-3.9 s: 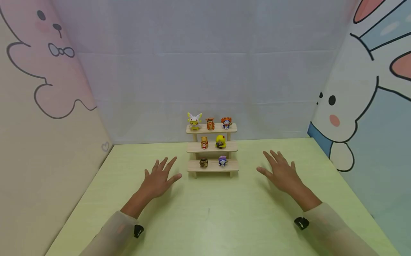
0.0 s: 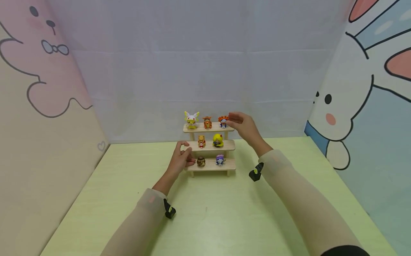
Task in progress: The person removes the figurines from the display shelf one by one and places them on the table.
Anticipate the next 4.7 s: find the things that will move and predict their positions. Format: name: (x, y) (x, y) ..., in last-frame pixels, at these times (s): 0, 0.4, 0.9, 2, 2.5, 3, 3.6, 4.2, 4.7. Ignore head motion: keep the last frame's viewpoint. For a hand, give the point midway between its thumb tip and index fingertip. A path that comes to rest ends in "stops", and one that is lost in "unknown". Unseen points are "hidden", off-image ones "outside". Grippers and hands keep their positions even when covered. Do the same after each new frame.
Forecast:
red-haired white and blue figurine: (223, 122) (223, 122) (223, 121) (228, 122) (234, 121) (241, 123) (245, 130) (246, 140) (245, 145)
right hand: (227, 117) (224, 117) (221, 118) (226, 118) (232, 118) (239, 120) (243, 128) (244, 138) (243, 144)

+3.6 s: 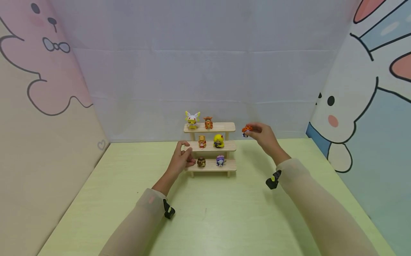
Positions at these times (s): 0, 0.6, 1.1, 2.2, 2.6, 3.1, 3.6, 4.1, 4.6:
red-haired white and blue figurine: (247, 131) (247, 141) (246, 146) (245, 152) stops
right hand: (245, 128) (245, 139) (244, 144) (244, 150) (245, 149) (247, 145) (247, 138) (242, 129) (234, 123)

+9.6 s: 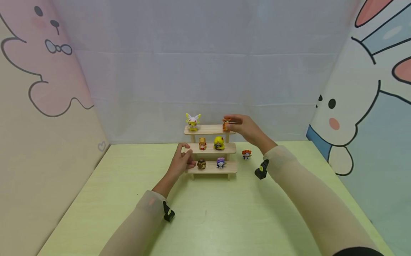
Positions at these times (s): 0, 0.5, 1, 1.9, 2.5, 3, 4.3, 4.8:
orange-brown tiger figurine: (227, 125) (235, 126) (246, 128) (258, 141) (258, 148) (258, 152) stops
right hand: (224, 122) (233, 122) (245, 125) (257, 138) (258, 145) (257, 149) (258, 148) (258, 141)

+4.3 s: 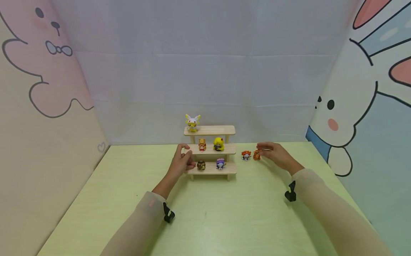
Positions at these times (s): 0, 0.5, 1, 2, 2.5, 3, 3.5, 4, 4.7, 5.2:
right hand: (258, 149) (257, 142) (252, 135) (230, 119) (216, 118) (204, 119) (197, 118) (190, 119) stops

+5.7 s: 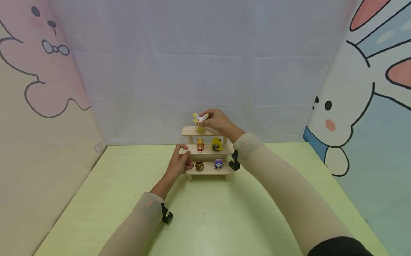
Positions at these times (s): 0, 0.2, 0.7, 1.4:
white and yellow big-eared figurine: (200, 122) (204, 121) (212, 120) (225, 121)
right hand: (197, 120) (201, 120) (209, 120) (223, 120)

